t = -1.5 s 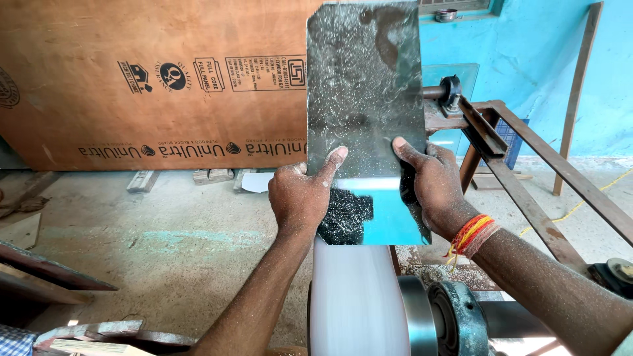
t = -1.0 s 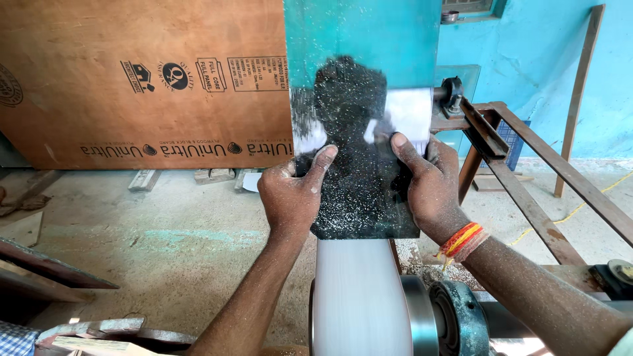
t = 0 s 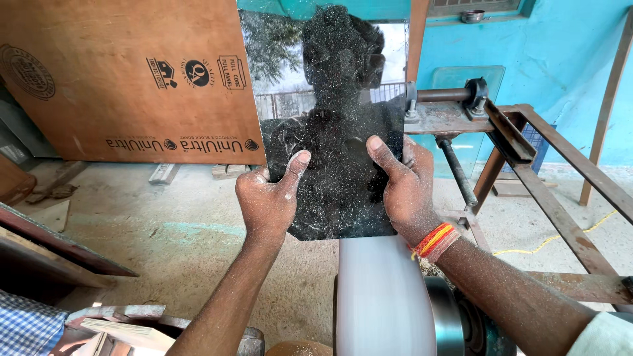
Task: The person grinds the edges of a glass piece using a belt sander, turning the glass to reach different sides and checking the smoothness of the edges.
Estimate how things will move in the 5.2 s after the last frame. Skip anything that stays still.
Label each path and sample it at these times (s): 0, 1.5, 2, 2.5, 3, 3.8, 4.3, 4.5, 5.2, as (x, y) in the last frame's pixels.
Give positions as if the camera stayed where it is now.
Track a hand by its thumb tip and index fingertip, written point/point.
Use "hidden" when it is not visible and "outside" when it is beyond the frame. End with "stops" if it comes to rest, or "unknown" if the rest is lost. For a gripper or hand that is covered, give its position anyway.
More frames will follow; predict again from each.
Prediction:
mirrored glass piece with two cut corners: (330, 109) (429, 28) (434, 86) (395, 105) (401, 116) (405, 115) (401, 121) (404, 125) (398, 129)
left hand: (306, 157)/(300, 171) (396, 113)/(366, 129) (360, 134)/(336, 147) (352, 141)/(366, 154) (372, 122)/(343, 135) (363, 132)/(340, 143) (363, 133)/(340, 143) (364, 135)/(338, 144) (357, 143)/(333, 149)
right hand: (372, 138)/(360, 142) (400, 96)/(417, 90) (444, 108)/(428, 109) (418, 107)/(417, 115) (431, 128)/(440, 129) (429, 128)/(448, 150) (426, 132)/(449, 153) (427, 134)/(439, 152) (421, 138)/(423, 145)

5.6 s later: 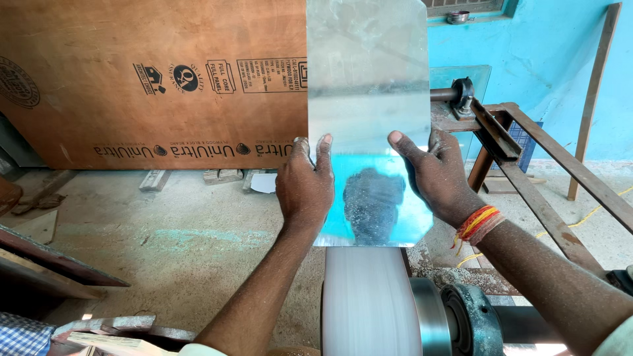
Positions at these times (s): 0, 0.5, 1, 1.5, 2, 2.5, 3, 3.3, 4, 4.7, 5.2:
mirrored glass piece with two cut corners: (369, 119) (343, 114) (361, 139) (391, 127) (367, 108) (332, 113) (357, 94) (413, 90) (422, 117) (419, 126) (424, 112)
left hand: (326, 141)/(309, 149) (302, 135)/(292, 162) (321, 147)/(301, 158) (350, 142)/(327, 149) (319, 139)/(309, 148) (286, 143)/(280, 156) (294, 96)/(289, 116) (230, 94)/(245, 129) (333, 189)/(327, 179) stops
right hand: (394, 135)/(408, 153) (369, 135)/(378, 145) (387, 139)/(385, 145) (421, 134)/(425, 149) (397, 129)/(410, 147) (364, 131)/(368, 139) (369, 78)/(363, 96) (421, 81)/(405, 89) (421, 123)/(447, 137) (421, 130)/(463, 136) (428, 118)/(459, 128)

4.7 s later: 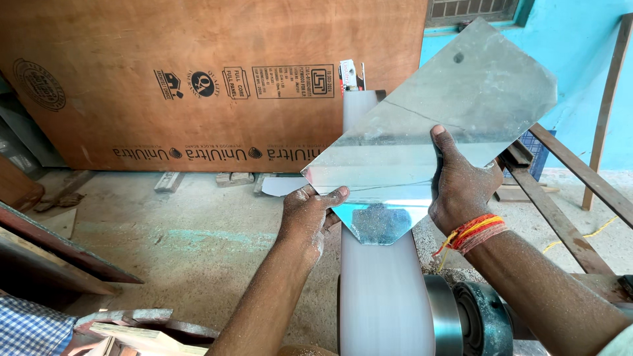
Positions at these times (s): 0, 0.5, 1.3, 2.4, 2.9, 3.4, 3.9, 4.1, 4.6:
mirrored glass piece with two cut corners: (433, 132) (439, 118) (433, 109) (430, 119) (440, 110) (429, 124) (446, 170) (450, 183) (450, 176)
left hand: (344, 192)/(342, 186) (347, 191)/(345, 183) (338, 191)/(333, 184) (342, 193)/(338, 184) (327, 170)/(327, 165) (316, 151)/(317, 158) (357, 149)/(348, 154) (363, 153)/(353, 157) (358, 143)/(345, 154)
right hand: (435, 136)/(476, 143) (442, 124)/(473, 135) (428, 121)/(475, 126) (432, 128)/(475, 141) (444, 117)/(472, 120) (560, 101)/(525, 99) (525, 153)/(533, 177) (520, 152)/(524, 179) (525, 147)/(535, 171)

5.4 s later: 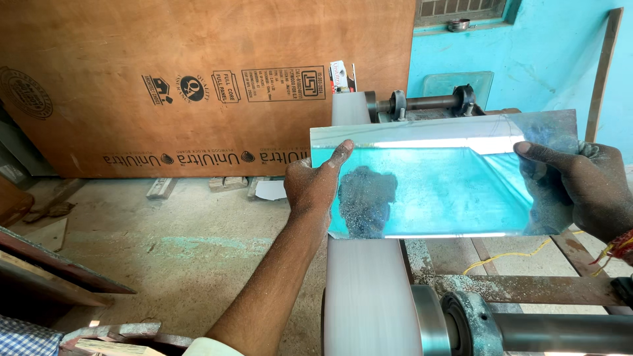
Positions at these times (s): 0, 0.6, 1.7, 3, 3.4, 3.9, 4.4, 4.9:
mirrored glass piece with two cut corners: (445, 178) (446, 177) (426, 180) (304, 194) (296, 193) (323, 195) (396, 195) (440, 193)
left hand: (349, 149)/(338, 157) (350, 148)/(337, 162) (327, 152)/(313, 165) (216, 169)/(213, 177) (211, 166)/(208, 175) (240, 165)/(231, 177) (307, 163)/(290, 181) (349, 162)/(332, 175)
right hand: (522, 154)/(536, 172) (525, 153)/(535, 169) (505, 165)/(521, 178) (380, 168)/(387, 178) (375, 168)/(382, 179) (400, 170)/(407, 179) (477, 172)/(481, 183) (527, 167)/(538, 191)

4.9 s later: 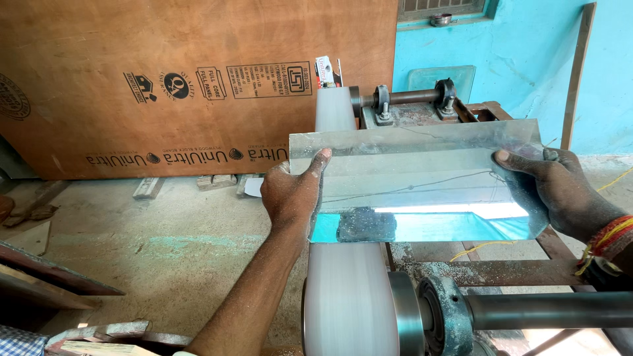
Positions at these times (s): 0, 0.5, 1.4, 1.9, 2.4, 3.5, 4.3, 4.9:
mirrored glass piece with two cut corners: (419, 184) (405, 174) (246, 192) (276, 103) (305, 124) (291, 131) (297, 143) (283, 115)
left hand: (328, 155)/(313, 168) (298, 148)/(290, 160) (128, 157)/(138, 159) (262, 124)/(275, 126) (286, 131)/(282, 136) (286, 138)/(258, 148) (288, 147)/(262, 164) (283, 130)/(263, 135)
right hand: (502, 157)/(513, 179) (499, 151)/(521, 183) (344, 155)/(343, 159) (386, 135)/(382, 128) (390, 137)/(401, 138) (350, 126)/(380, 140) (349, 132)/(384, 157) (353, 119)/(385, 148)

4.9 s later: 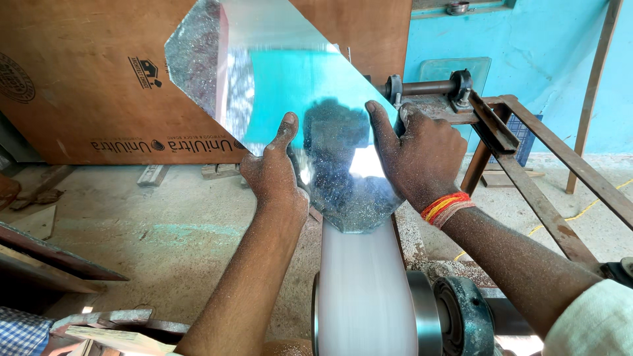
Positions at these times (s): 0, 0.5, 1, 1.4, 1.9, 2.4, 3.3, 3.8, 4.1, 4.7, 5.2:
mirrored glass piece with two cut corners: (295, 104) (287, 93) (291, 100) (304, 134) (306, 136) (305, 101) (371, 105) (376, 95) (369, 97) (362, 101) (368, 97)
left hand: (295, 119)/(273, 125) (290, 118)/(259, 140) (285, 123)/(272, 130) (294, 137)/(271, 151) (294, 140)/(275, 149) (299, 123)/(275, 143) (350, 126)/(330, 140) (347, 124)/(335, 131) (341, 128)/(330, 140) (336, 130)/(319, 139) (338, 131)/(316, 143)
right hand: (369, 109)/(401, 141) (367, 107)/(402, 132) (361, 109)/(396, 129) (360, 123)/(397, 153) (360, 123)/(397, 151) (380, 109)/(404, 156) (389, 127)/(402, 153) (392, 125)/(406, 155) (388, 127)/(402, 159) (382, 128)/(400, 162) (389, 128)/(408, 162)

